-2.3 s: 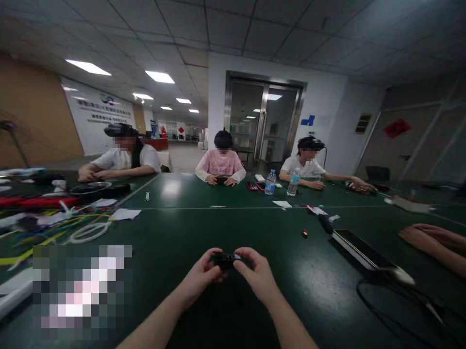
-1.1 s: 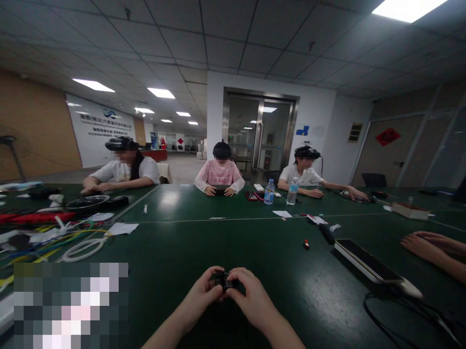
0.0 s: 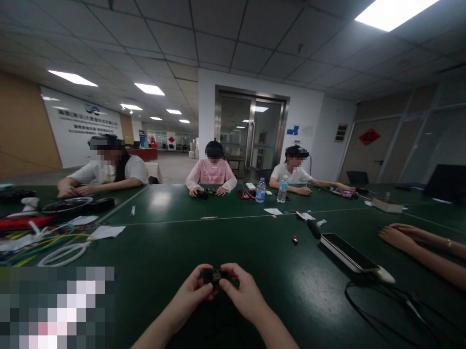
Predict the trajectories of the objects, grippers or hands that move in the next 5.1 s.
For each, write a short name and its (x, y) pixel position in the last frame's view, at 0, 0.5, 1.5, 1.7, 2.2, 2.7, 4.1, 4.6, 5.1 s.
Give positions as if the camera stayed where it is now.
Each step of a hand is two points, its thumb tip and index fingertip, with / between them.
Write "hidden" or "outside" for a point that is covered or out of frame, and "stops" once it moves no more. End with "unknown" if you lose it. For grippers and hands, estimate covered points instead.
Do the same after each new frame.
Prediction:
right hand: (223, 282)/(219, 269) (222, 283)/(218, 270) (220, 287)/(217, 273) (219, 288)/(216, 280) (221, 288)/(216, 280) (222, 285)/(217, 273) (223, 281)/(221, 268) (224, 281)/(219, 270) (220, 286)/(217, 276)

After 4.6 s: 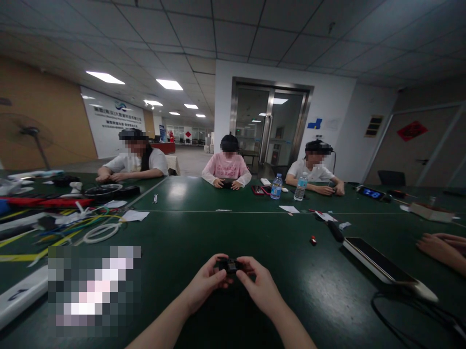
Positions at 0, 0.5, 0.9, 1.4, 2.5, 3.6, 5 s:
tiny dark memory card: hidden hidden hidden hidden hidden (269, 243) (238, 267)
right hand: (239, 272)/(235, 261) (236, 276)/(232, 267) (235, 277)/(232, 269) (235, 278)/(232, 269) (235, 277)/(232, 268) (271, 247)/(271, 239) (238, 273)/(235, 265)

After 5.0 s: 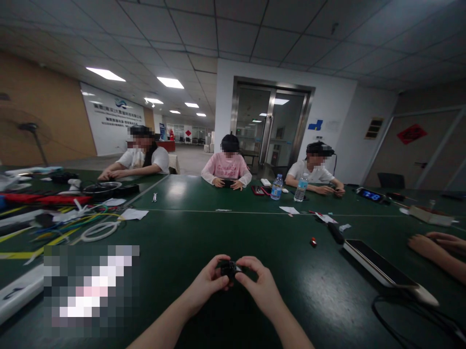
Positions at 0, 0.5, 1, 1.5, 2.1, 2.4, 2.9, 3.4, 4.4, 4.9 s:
right hand: (238, 274)/(235, 266) (236, 283)/(231, 274) (236, 281)/(231, 265) (234, 285)/(230, 265) (236, 276)/(233, 262) (236, 276)/(234, 260) (237, 274)/(233, 261) (235, 277)/(231, 264) (233, 283)/(229, 274) (238, 272)/(235, 265)

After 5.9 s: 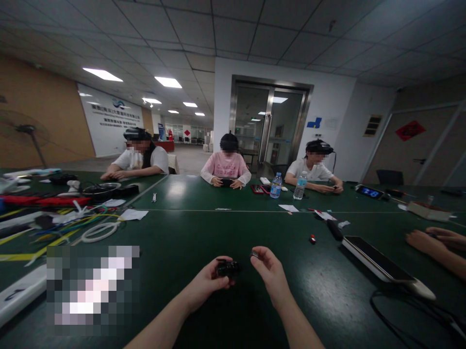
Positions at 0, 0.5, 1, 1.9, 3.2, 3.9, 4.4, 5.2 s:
right hand: (251, 257)/(251, 252) (254, 257)/(254, 250) (245, 263)/(244, 257) (235, 279)/(230, 263) (237, 276)/(230, 269) (236, 276)/(231, 268) (237, 277)/(231, 270) (234, 277)/(231, 266)

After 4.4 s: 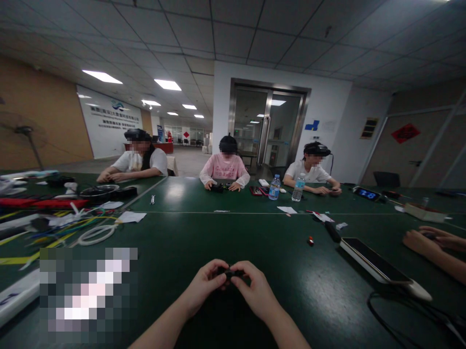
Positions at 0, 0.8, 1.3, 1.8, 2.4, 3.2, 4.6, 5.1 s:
tiny dark memory card: hidden hidden hidden hidden (244, 257) (251, 254) (236, 266) hidden
right hand: (235, 279)/(229, 272) (232, 279)/(229, 268) (233, 281)/(230, 274) (233, 279)/(230, 273) (244, 260)/(244, 256) (253, 255)/(252, 251) (235, 271)/(234, 266) (233, 279)/(228, 266)

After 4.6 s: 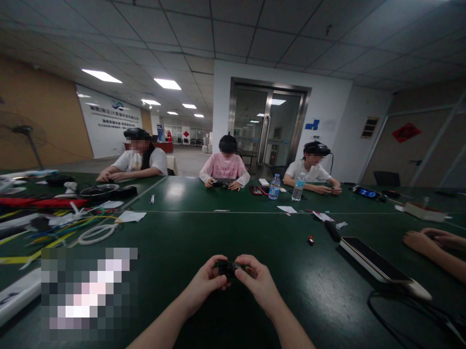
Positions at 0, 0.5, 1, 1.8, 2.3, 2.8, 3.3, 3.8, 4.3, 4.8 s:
left hand: (227, 278)/(227, 261) (226, 274)/(228, 263) (225, 272)/(227, 263) (227, 273)/(225, 256) (226, 275)/(226, 273) (227, 275)/(227, 268) (226, 275)/(229, 267) (226, 275)/(226, 255) (227, 277)/(228, 260) (227, 279)/(228, 262)

